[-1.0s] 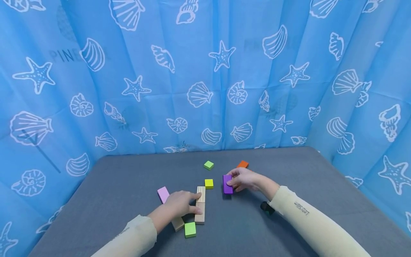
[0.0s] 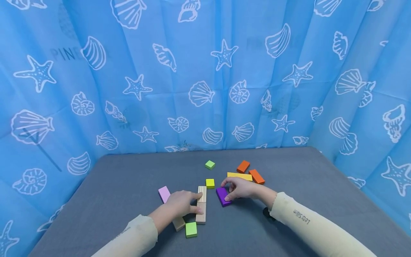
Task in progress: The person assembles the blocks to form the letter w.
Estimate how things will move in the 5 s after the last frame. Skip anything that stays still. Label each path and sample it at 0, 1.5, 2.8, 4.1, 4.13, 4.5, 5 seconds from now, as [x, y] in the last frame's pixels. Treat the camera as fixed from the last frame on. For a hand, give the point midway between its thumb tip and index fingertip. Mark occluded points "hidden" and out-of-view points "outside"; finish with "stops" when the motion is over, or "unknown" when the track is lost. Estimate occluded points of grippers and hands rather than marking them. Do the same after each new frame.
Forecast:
orange block: [243, 166] [243, 166] [241, 164] [235, 209] [234, 210] [233, 213] [230, 214]
right hand: [227, 193] [231, 182] [245, 160] [235, 204] [235, 205] [235, 210] [231, 212]

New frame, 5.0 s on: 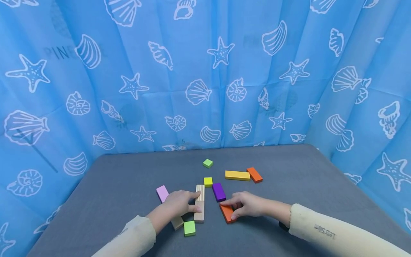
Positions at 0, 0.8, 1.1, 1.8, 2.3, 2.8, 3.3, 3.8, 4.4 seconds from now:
green square block: [207, 163] [207, 163] [207, 163] [207, 163] [207, 163] [207, 163] [207, 163] [208, 164] [220, 160]
right hand: [229, 210] [230, 212] [230, 212] [230, 210] [231, 182] [221, 160] [213, 160] [214, 163] [225, 162]

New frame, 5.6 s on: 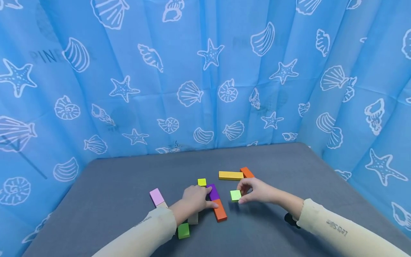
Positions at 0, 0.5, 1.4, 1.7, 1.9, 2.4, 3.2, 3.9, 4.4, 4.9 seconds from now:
green square block: [236, 196] [235, 215] [234, 223] stops
long yellow block: [231, 176] [231, 176] [231, 176] [231, 176] [231, 176] [231, 176] [231, 176] [234, 173] [242, 187] [245, 202]
right hand: [242, 197] [243, 215] [239, 219] [238, 220] [238, 220] [237, 207] [242, 173] [246, 171] [251, 177] [249, 190]

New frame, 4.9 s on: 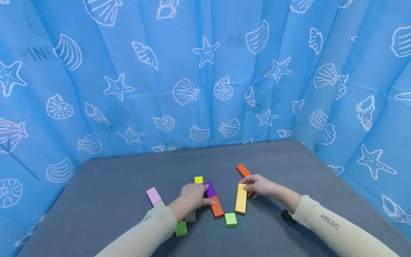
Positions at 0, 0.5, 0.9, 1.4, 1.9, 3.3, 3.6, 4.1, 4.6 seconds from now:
orange block: [243, 171] [243, 171] [243, 171] [243, 171] [243, 171] [245, 174] [243, 179] [242, 180] hidden
right hand: [245, 187] [243, 193] [242, 194] [243, 191] [249, 169] [249, 170] [247, 175] [247, 177] unknown

